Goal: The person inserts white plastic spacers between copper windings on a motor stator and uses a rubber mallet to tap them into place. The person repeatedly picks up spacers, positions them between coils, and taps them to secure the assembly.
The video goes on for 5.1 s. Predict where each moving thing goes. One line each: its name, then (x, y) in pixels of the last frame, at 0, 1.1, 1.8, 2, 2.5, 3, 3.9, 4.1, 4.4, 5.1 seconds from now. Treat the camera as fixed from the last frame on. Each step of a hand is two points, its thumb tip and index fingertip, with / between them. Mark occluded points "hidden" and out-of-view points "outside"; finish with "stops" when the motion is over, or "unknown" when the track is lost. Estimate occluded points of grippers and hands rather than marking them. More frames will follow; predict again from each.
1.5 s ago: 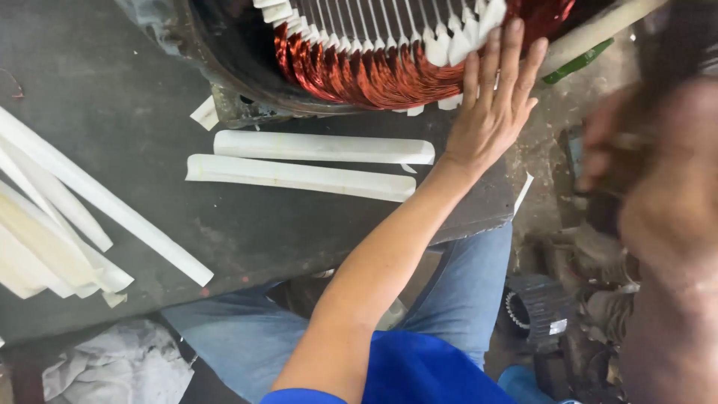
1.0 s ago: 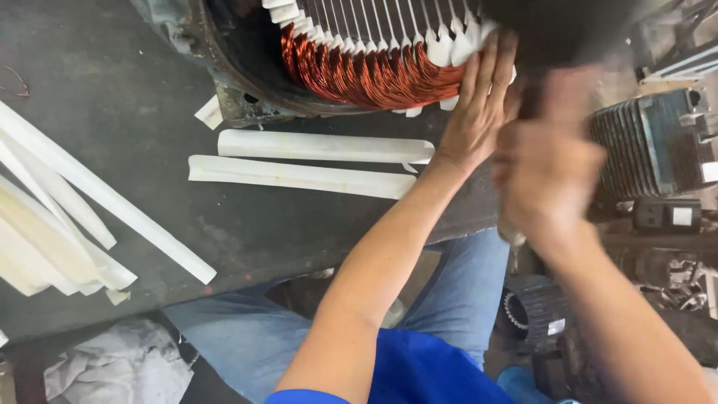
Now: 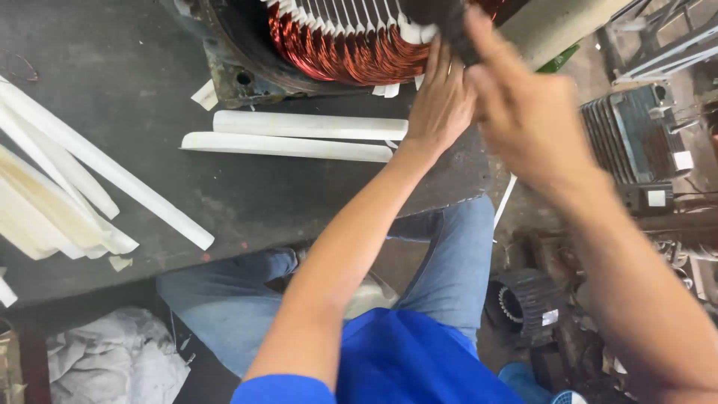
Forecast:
black rubber mallet: (467, 54) (442, 82) (518, 67) (505, 177) (477, 160) stops
long white spacer strip: (93, 156) (93, 156) (93, 156) (93, 156) (93, 156) (93, 156) (93, 156) (93, 156) (93, 156) (681, 200)
left hand: (478, 82)/(479, 34) (457, 81)/(452, 65) (472, 77)/(467, 25) (458, 64)/(450, 30) (442, 66)/(430, 50) (434, 57)/(426, 39) (233, 238)/(212, 240) (248, 222)/(195, 213) (238, 207)/(230, 213) (664, 164)/(625, 175)
right hand: (484, 74)/(472, 17) (472, 107)/(450, 65) (517, 90)/(519, 44) (487, 182)/(488, 144) (503, 7)/outside unknown

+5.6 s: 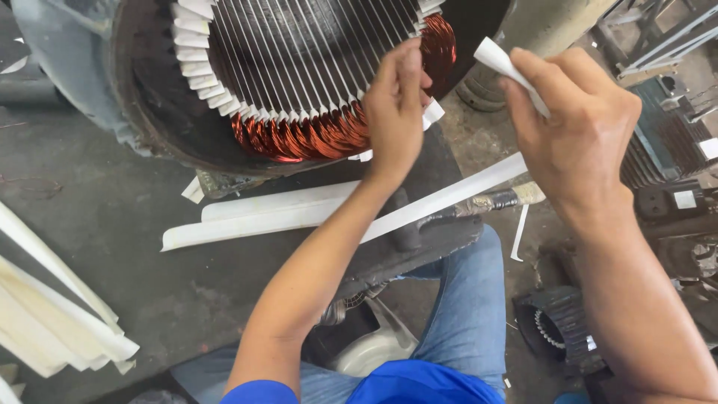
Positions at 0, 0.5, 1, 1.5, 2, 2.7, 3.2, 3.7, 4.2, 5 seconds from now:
long white spacer strip: (488, 177) (446, 140) (425, 132) (423, 132) (420, 127) (433, 147) (436, 151) (430, 145) (431, 142) (420, 40)
left hand: (422, 64)/(429, 47) (451, 86)/(439, 40) (441, 84)/(453, 83) (441, 80)/(451, 53) (436, 82)/(451, 57) (424, 85)/(443, 60) (423, 75)/(438, 53) (427, 72)/(442, 50) (427, 71)/(442, 57) (423, 73)/(438, 57)
right hand: (501, 77)/(511, 56) (452, 36)/(461, 27) (441, 31)/(451, 41) (447, 26)/(453, 33) (439, 24)/(445, 36) (444, 34)/(445, 43) (440, 43)/(446, 33) (443, 48)/(443, 28) (440, 46)/(446, 43) (441, 42)/(444, 44)

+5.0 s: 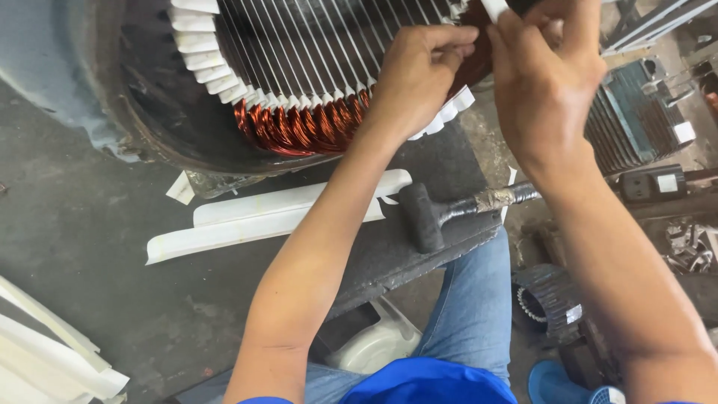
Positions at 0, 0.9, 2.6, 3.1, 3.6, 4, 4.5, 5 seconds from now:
long white spacer strip: (496, 9) hidden hidden hidden hidden (512, 40) (523, 36) (507, 33)
left hand: (464, 51)/(481, 31) (470, 54)/(491, 42) (462, 57)/(487, 46) (467, 74)/(482, 69) (467, 73)/(482, 53) (460, 66)/(468, 51) (459, 73)/(468, 56) (435, 93)/(419, 103)
right hand: (499, 13)/(508, 15) outside/(499, 10) unknown

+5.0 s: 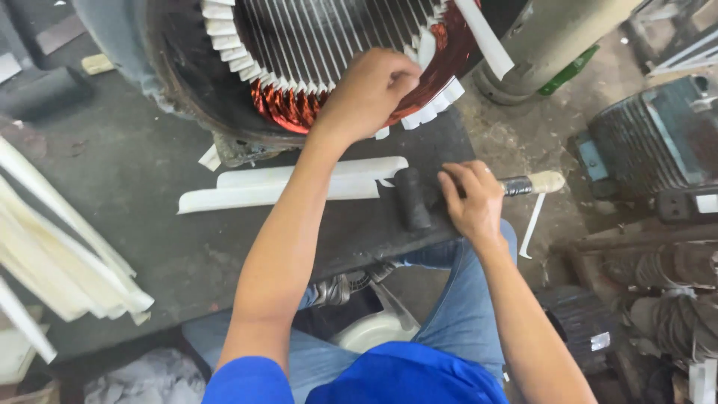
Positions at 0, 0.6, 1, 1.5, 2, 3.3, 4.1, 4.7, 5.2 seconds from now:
long white spacer strip: (56, 202) (56, 202) (56, 202) (19, 197) (192, 338) (447, 163) (421, 136) (441, 147) (441, 145)
left hand: (412, 78)/(397, 85) (17, 302)/(24, 302) (54, 273)/(54, 288) (128, 250)/(100, 290) (315, 354)/(318, 353) (443, 48)/(454, 20) (447, 76)/(460, 35) (460, 84)/(466, 34) (455, 87)/(464, 38)
right hand: (447, 171)/(448, 166) (454, 166)/(452, 167) (453, 165)/(450, 167) (453, 165)/(450, 167) (456, 243)/(446, 223) (439, 59)/(465, 45) (443, 25)/(460, 13) (476, 9)/(484, 25) (473, 5)/(478, 29)

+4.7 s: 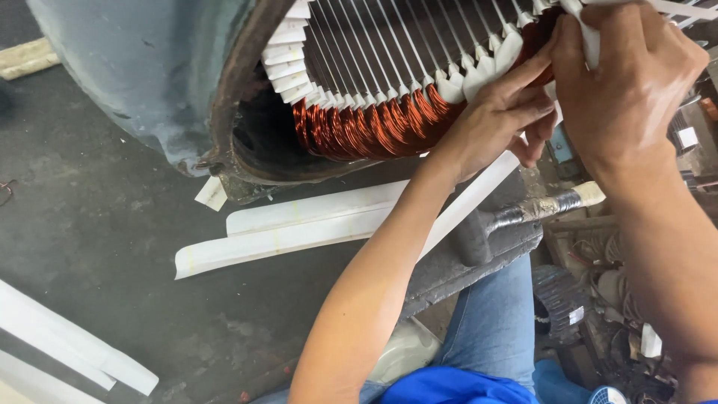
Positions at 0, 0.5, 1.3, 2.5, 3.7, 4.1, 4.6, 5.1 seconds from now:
long white spacer strip: (499, 168) (499, 166) (515, 162) (533, 159) (582, 11) (575, 12) (630, 46) (570, 4)
left hand: (556, 102)/(562, 37) (553, 108)/(560, 43) (548, 109)/(553, 40) (548, 118)/(553, 41) stops
right hand: (583, 6)/(598, 29) (580, 1)/(590, 35) (580, 13)/(586, 12) (575, 14)/(589, 18) (574, 18)/(592, 15) (576, 21)/(592, 21) (563, 4)/outside (569, 23)/(589, 10)

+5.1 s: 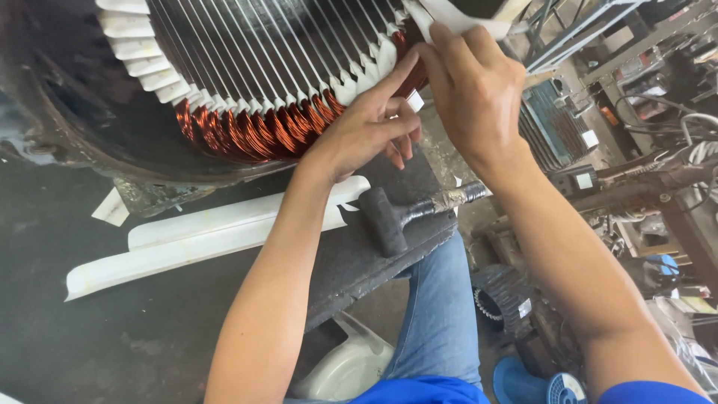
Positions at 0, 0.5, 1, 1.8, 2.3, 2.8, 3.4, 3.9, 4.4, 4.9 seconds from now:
long white spacer strip: (462, 18) (462, 18) (462, 18) (462, 18) (459, 29) (463, 30) (450, 34) (450, 34) (450, 34) hidden
long white spacer strip: (422, 22) (430, 15) (418, 19) (444, 50) (445, 49) (447, 42) (436, 48) (436, 48) (436, 48) hidden
left hand: (424, 120)/(417, 50) (424, 124)/(418, 53) (424, 125)/(418, 53) (421, 122)/(420, 50) (422, 120)/(420, 50) (423, 123)/(420, 51) (424, 114)/(419, 52) (64, 344)/(69, 343) outside (50, 397)/outside
right hand: (425, 38)/(435, 26) (421, 30)/(429, 22) (416, 28)/(424, 13) (527, 49)/(517, 39) (466, 50)/(475, 77) (463, 72)/(479, 61) (479, 122)/(472, 121) (408, 169)/(409, 174) (407, 171)/(408, 177) (219, 353)/(201, 345)

